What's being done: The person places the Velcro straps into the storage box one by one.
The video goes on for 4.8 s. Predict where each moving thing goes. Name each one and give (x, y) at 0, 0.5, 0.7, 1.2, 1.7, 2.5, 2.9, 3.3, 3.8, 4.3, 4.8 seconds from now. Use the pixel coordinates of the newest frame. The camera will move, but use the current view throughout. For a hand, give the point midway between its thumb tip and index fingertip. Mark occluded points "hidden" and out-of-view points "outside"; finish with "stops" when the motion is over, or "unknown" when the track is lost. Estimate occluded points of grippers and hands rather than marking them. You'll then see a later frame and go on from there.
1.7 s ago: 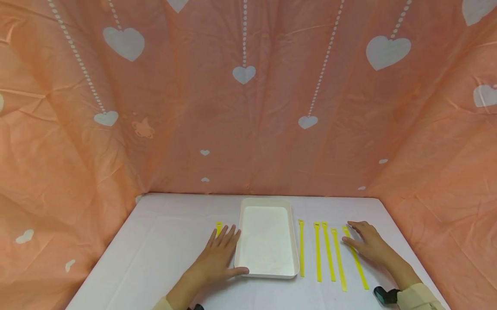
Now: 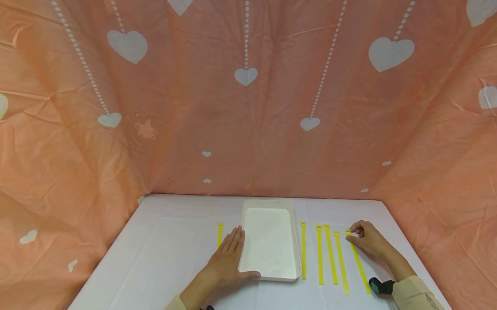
yellow Velcro strap: (359, 262) (360, 260) (360, 259) (361, 255) (356, 246) (331, 233) (315, 227) (295, 227) (273, 232) (259, 234) (252, 238)
right hand: (346, 235) (348, 234) (349, 233) (350, 227) (349, 218) (329, 206) (315, 201) (295, 202) (274, 206) (259, 210) (253, 214)

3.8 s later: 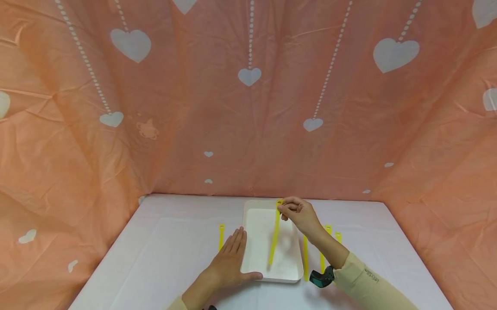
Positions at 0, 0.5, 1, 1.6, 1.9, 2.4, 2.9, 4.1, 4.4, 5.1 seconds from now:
yellow Velcro strap: (276, 233) (261, 235) (253, 239) (249, 241) stops
right hand: (276, 207) (261, 211) (255, 215) (248, 218) (247, 219) (247, 221) (248, 221) (257, 211) (263, 211) (286, 219)

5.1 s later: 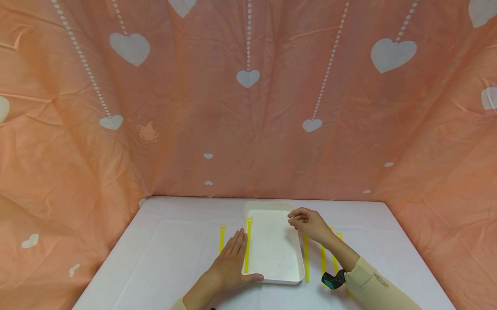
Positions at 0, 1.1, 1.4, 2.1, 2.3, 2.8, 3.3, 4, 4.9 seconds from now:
yellow Velcro strap: (340, 237) (340, 237) (340, 237) (340, 237) (340, 237) (340, 237) (352, 269) (351, 269) (355, 270)
right hand: (286, 220) (323, 222) (332, 226) (336, 236) (337, 237) (338, 238) stops

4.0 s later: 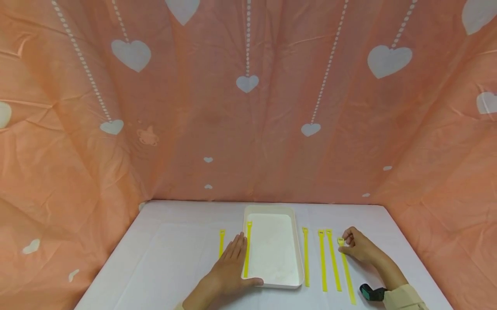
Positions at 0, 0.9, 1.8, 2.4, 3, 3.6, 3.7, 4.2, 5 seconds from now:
yellow Velcro strap: (347, 271) (349, 272) (345, 269) (348, 262) (350, 253) (329, 237) (327, 235) (312, 230) (288, 238)
right hand: (339, 243) (339, 245) (339, 247) (341, 239) (338, 228) (326, 217) (323, 215) (312, 208) (289, 217)

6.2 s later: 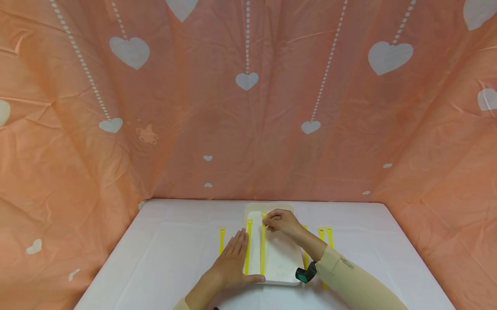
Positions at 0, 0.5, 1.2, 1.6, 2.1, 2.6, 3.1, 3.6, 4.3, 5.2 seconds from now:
right hand: (262, 222) (258, 222) (255, 224) (254, 225) (255, 226) (255, 225) (257, 225) (261, 222) (276, 220) (303, 221)

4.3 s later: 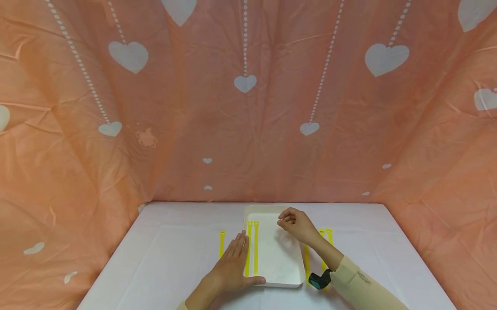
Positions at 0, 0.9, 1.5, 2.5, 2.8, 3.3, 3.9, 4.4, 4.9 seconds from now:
yellow Velcro strap: (331, 238) (331, 238) (331, 238) (331, 238) (340, 259) (349, 255) (350, 255) (352, 252) (354, 247)
right hand: (276, 222) (303, 222) (325, 227) (330, 238) (329, 239) (330, 240) (332, 240) (336, 236) (335, 227)

